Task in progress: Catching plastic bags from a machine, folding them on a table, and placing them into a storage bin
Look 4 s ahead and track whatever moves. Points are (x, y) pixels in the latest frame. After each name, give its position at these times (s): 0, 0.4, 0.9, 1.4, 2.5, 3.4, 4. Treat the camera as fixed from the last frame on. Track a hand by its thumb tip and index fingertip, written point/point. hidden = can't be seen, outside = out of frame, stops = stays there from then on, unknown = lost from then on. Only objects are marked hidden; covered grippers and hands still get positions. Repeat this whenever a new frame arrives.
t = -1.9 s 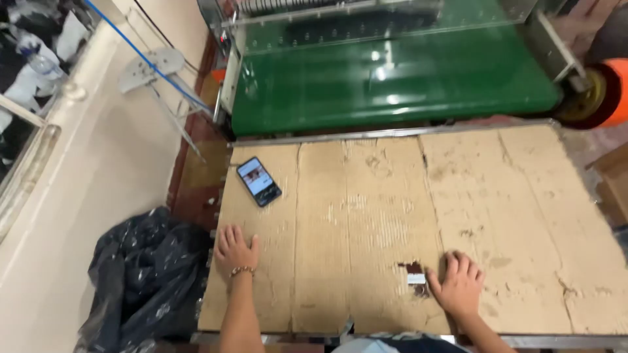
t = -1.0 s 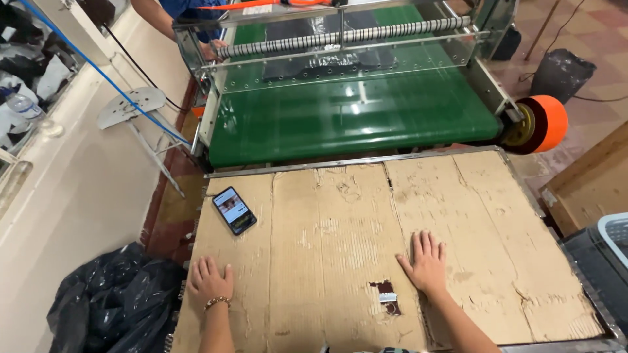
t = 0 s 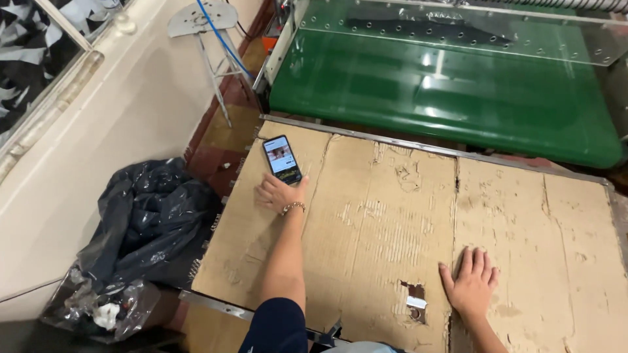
black smartphone: (282, 160) (279, 161) (268, 171) (268, 170) (268, 170) (268, 170) (262, 165)
left hand: (307, 179)/(263, 175) (293, 182)/(258, 172) (243, 189)/(220, 183) (261, 204)/(238, 195) (262, 201)/(239, 195) (288, 202)/(283, 192) (314, 185)/(299, 165)

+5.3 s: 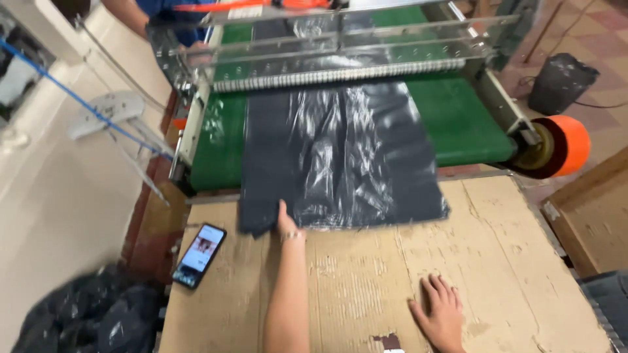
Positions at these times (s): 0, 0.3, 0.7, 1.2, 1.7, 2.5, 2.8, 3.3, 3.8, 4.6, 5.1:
black plastic bag: (334, 147) (431, 319) outside hidden (374, 294) (416, 342) (359, 262) (339, 206) (362, 221) (371, 252) (417, 259)
left hand: (281, 203)/(288, 203) (279, 262)/(287, 256) unknown
right hand: (411, 299)/(423, 278) (461, 287)/(473, 270) outside (524, 264)/(506, 257) (503, 330)/(518, 347) (359, 330)/(357, 303) (391, 249)/(395, 226) (417, 183)/(431, 177) (457, 235)/(453, 232) (380, 255)/(385, 228) (451, 221)/(451, 218)

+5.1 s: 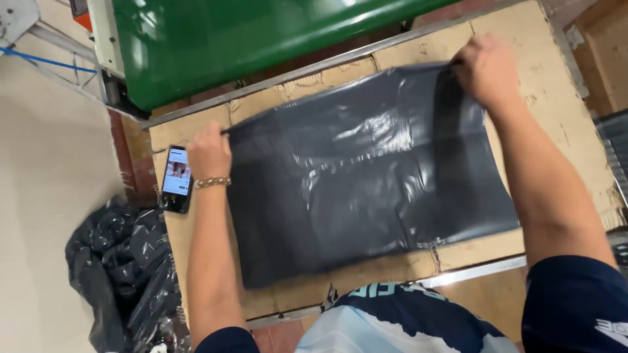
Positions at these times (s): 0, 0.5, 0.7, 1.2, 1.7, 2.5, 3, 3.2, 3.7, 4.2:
black plastic bag: (365, 176) (366, 191) (366, 192) (365, 192) (364, 195) (371, 196) (421, 192) (424, 194) (421, 197) (446, 211)
left hand: (227, 138)/(223, 136) (253, 259)/(251, 257) (272, 268)/(263, 259) (320, 226)/(297, 205) (360, 187)/(346, 159) (312, 264)/(306, 261) (347, 178)/(351, 185) (359, 191)/(354, 189) (388, 175)/(374, 162) (449, 194)/(442, 184)
right hand: (455, 67)/(455, 63) (490, 201)/(492, 204) (487, 214)/(482, 206) (397, 217)/(411, 179) (349, 183)/(362, 147) (325, 266)/(324, 233) (439, 240)/(415, 236) (434, 244)/(421, 239) (438, 253)/(428, 257) (489, 246)/(482, 233)

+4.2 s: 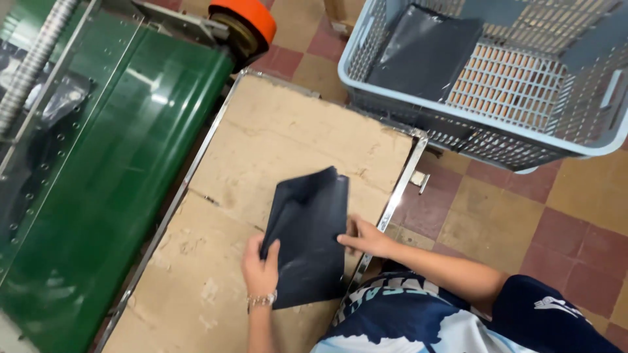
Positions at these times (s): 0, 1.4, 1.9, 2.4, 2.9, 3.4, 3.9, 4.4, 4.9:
black plastic bag: (307, 238) (415, 64) (420, 61) (392, 47) hidden hidden hidden hidden hidden
left hand: (275, 240)/(268, 238) (282, 267)/(279, 265) (283, 267)/(281, 265) (282, 280)/(280, 276) (257, 352)/(256, 347) outside outside stops
right hand: (340, 240)/(342, 229) (454, 36)/(457, 40) (459, 31)/(460, 29) (404, 14)/outside (260, 258)/(251, 236) (262, 261)/(256, 232) (266, 259)/(256, 229) stops

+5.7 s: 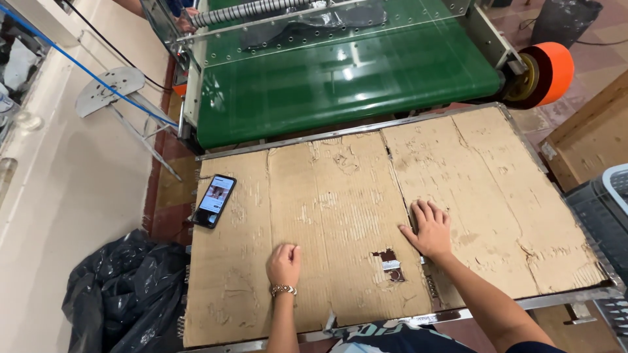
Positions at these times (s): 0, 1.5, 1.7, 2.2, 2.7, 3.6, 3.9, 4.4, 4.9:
black plastic bag: (314, 22) (314, 22) (314, 22) (314, 22) (314, 22) (337, 106) (336, 142) (370, 221) (369, 166)
left hand: (297, 247)/(294, 256) (296, 247)/(293, 255) (296, 247)/(293, 257) (296, 247)/(293, 256) (322, 179)/(322, 183) (305, 154)/(303, 165) (312, 218)/(296, 208) (208, 223)/(197, 222) (280, 172)/(259, 159)
right hand: (400, 226)/(413, 203) (401, 229)/(413, 203) (401, 229)/(413, 203) (401, 229)/(414, 204) (405, 229)/(415, 206) (440, 208)/(439, 205) (448, 204)/(469, 182) (546, 300)/(542, 293) (470, 176)/(484, 169)

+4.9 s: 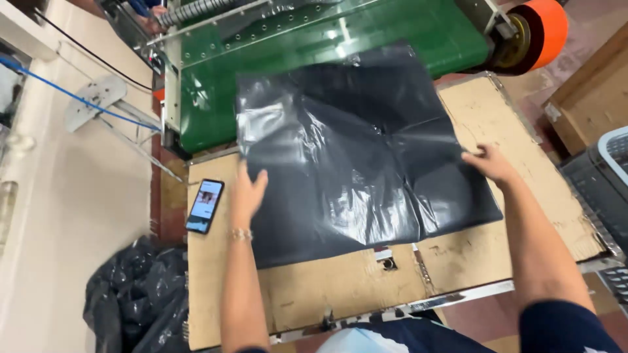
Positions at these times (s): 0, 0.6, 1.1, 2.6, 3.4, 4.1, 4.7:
black plastic bag: (353, 157) (344, 167) (348, 185) (346, 118) (352, 116) (367, 103) (370, 114)
left hand: (265, 172)/(243, 161) (259, 273)/(261, 276) (265, 288)/(268, 300) (342, 175)/(332, 160) (295, 144)/(302, 142) (264, 179)/(255, 165) (267, 168)/(265, 163)
right hand: (463, 155)/(478, 144) (498, 199)/(507, 209) (502, 225)/(509, 231) (367, 170)/(368, 147) (426, 93)/(430, 85) (467, 131)/(450, 126) (433, 118)/(434, 114)

